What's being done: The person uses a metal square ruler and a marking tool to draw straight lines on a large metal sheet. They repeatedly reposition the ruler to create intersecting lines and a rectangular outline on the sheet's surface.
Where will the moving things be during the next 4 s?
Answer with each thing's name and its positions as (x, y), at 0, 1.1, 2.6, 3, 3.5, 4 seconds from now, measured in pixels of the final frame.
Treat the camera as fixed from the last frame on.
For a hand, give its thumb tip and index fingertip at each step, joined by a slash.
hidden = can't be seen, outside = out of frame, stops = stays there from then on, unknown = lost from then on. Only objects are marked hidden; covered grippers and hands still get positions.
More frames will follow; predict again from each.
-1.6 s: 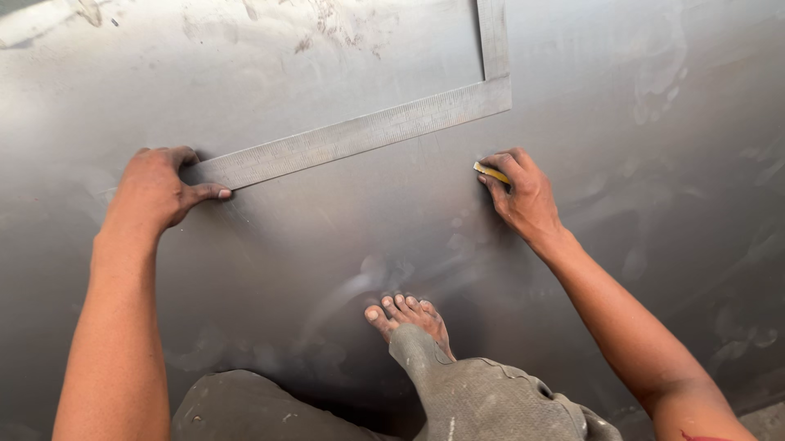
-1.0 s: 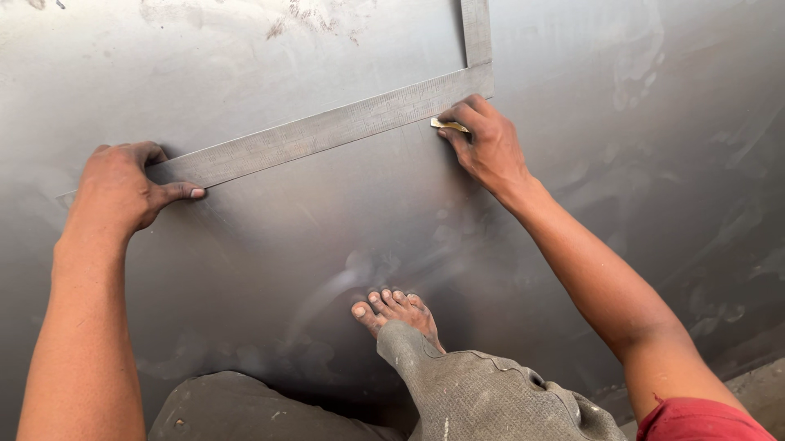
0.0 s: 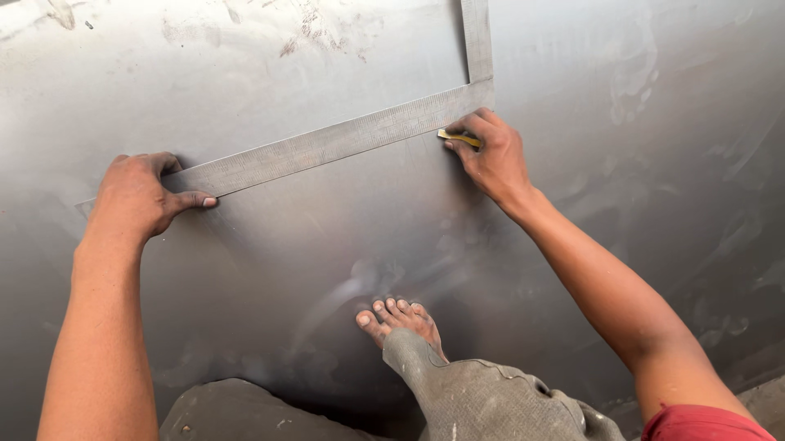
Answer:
L-shaped metal square ruler: (343, 140) (342, 133) (206, 189) (185, 196) (190, 215) outside
small yellow marking tool: (459, 137) (443, 140) (364, 189) hidden hidden hidden
left hand: (214, 205)/(178, 172) (213, 203)/(177, 172) (9, 259)/outside outside outside outside
right hand: (454, 144)/(455, 135) (432, 144)/(434, 132) (363, 189)/(367, 189) (354, 181)/(359, 179) (348, 192)/(354, 185) (195, 275)/(198, 267)

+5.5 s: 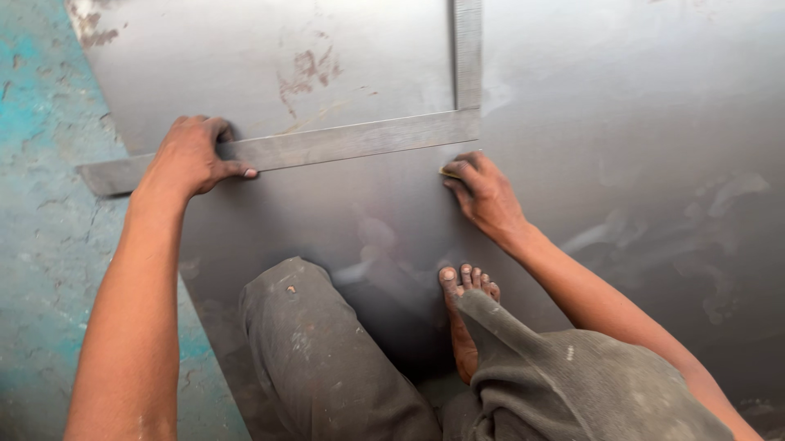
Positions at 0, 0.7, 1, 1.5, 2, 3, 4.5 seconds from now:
small yellow marking tool: (451, 174) (406, 160) (405, 159) (398, 160) (392, 161) (388, 159) (385, 161)
left hand: (251, 176)/(226, 137) (262, 184)/(229, 145) (263, 186)/(228, 145) (262, 191)/(232, 149) (259, 193)/(225, 155) stops
right hand: (445, 179)/(446, 168) (402, 168)/(402, 156) (399, 167)/(400, 157) (420, 228)/(412, 232) (396, 166)/(398, 161) (384, 164)/(383, 156) (380, 168)/(380, 159)

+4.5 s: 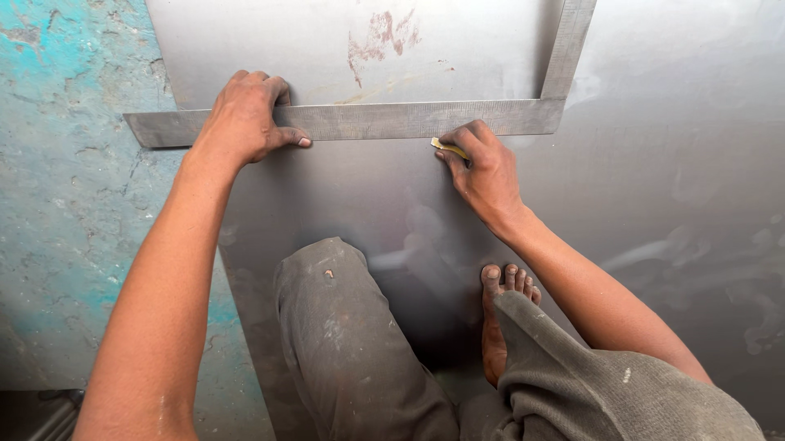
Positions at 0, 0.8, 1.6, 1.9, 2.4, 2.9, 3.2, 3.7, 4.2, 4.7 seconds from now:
small yellow marking tool: (449, 148) (438, 148) (426, 145) (428, 144) (430, 142) (428, 144) (419, 145) (417, 143) (414, 140) hidden
left hand: (308, 151)/(280, 101) (305, 151)/(278, 101) (308, 150)/(282, 103) (310, 150)/(285, 103) (308, 146)/(283, 98) (305, 150)/(280, 99) (304, 151)/(277, 105) (303, 150)/(281, 101) (301, 146)/(277, 98) (283, 129)/(261, 75)
right hand: (441, 155)/(444, 145) (436, 151)/(440, 143) (432, 149)/(435, 145) (437, 207)/(436, 201) (435, 161)/(439, 161) (421, 150)/(422, 138) (417, 154)/(419, 141) (426, 233)/(430, 226) (412, 149)/(415, 139) (424, 204)/(416, 198)

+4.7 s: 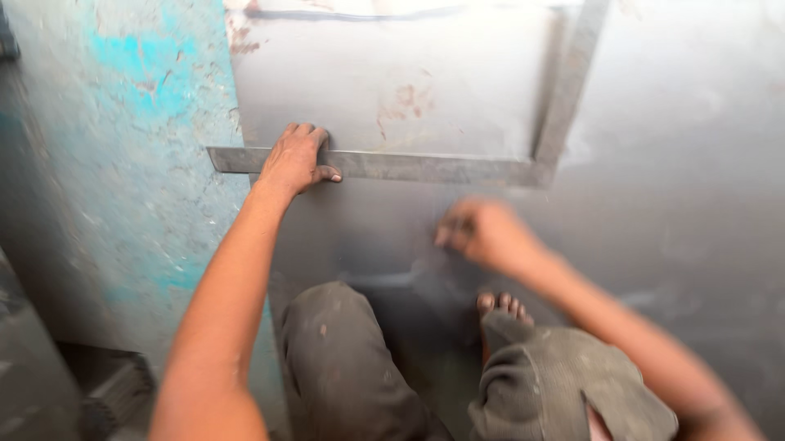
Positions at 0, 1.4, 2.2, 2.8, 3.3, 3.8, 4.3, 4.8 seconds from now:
L-shaped metal square ruler: (417, 168) (401, 145) (388, 154) (382, 157) (381, 156) (386, 152) stops
small yellow marking tool: hidden (491, 194) (451, 188) (439, 172) (450, 175) (451, 174) (452, 172) (436, 188)
left hand: (337, 179)/(323, 140) (316, 165)/(294, 136) (313, 171)/(292, 138) (317, 177)/(293, 147) stops
right hand: (444, 237)/(438, 233) (494, 196)/(504, 199) (454, 192)/(454, 183) (448, 174)/(451, 175) (446, 182)/(447, 174) (458, 232)/(465, 233) (446, 175)/(448, 168) (438, 195)/(434, 188)

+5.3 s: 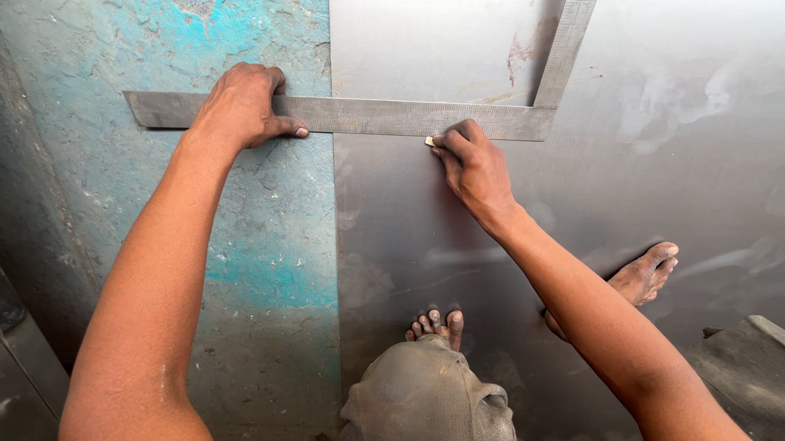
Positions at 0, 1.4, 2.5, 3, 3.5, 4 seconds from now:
L-shaped metal square ruler: (390, 118) (386, 113) (380, 105) stops
small yellow marking tool: (432, 142) (425, 141) (406, 129) (403, 130) (394, 127) (395, 129)
left hand: (306, 139)/(274, 98) (301, 135)/(270, 94) (293, 128)/(262, 84) stops
right hand: (436, 147)/(439, 143) (418, 143)/(420, 134) (413, 143)/(414, 144) (398, 134)/(400, 126) (399, 134)/(403, 128) (401, 133)/(406, 134)

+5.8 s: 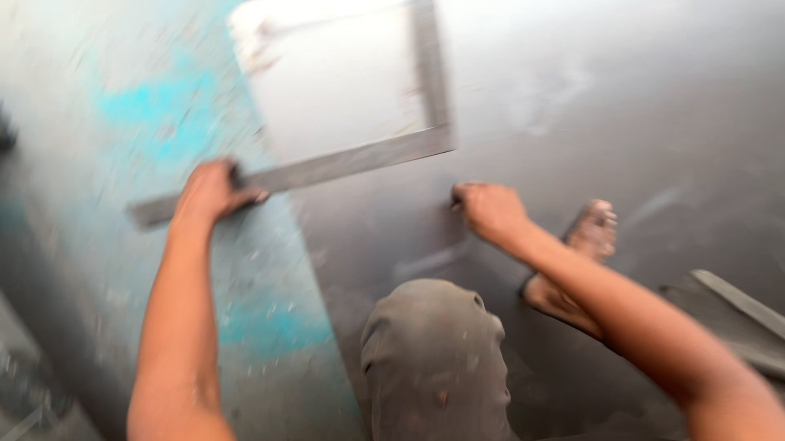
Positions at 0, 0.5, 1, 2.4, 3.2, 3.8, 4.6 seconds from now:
L-shaped metal square ruler: (337, 164) (426, 122) (545, 66) (715, 283) (727, 286) (714, 249) outside
small yellow marking tool: hidden (747, 267) hidden outside outside outside outside
right hand: (464, 205)/(464, 203) (749, 292)/(739, 276) (679, 325)/(665, 326) outside outside outside outside

